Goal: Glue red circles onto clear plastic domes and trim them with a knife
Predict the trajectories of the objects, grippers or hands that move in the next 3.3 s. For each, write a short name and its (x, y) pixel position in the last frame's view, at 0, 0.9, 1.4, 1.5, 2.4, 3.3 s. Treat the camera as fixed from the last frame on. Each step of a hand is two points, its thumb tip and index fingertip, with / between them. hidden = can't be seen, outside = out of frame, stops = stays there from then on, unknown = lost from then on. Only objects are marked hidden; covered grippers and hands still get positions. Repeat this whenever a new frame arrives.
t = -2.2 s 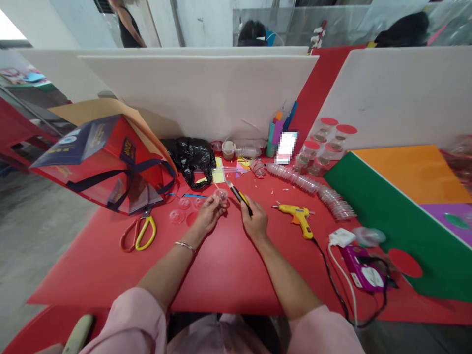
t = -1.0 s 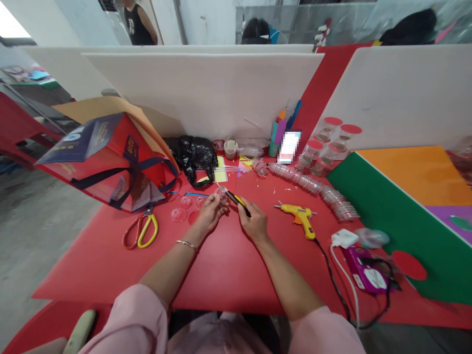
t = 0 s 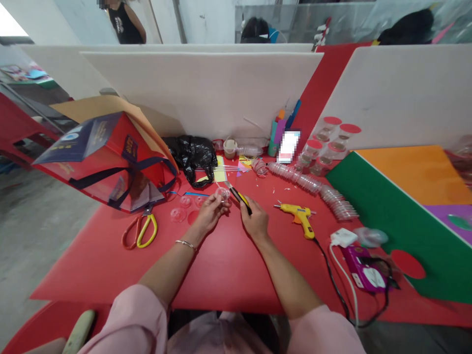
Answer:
clear plastic dome with stick: (223, 195) (222, 194) (232, 186) (230, 185) (229, 181) (227, 181)
left hand: (222, 196)/(221, 199) (220, 196)/(223, 199) (228, 181)/(230, 185) (227, 180)/(228, 185) (225, 180)/(226, 184) (223, 179)/(225, 184)
right hand: (243, 204)/(243, 196) (240, 204)/(241, 196) (242, 193)/(244, 187) stops

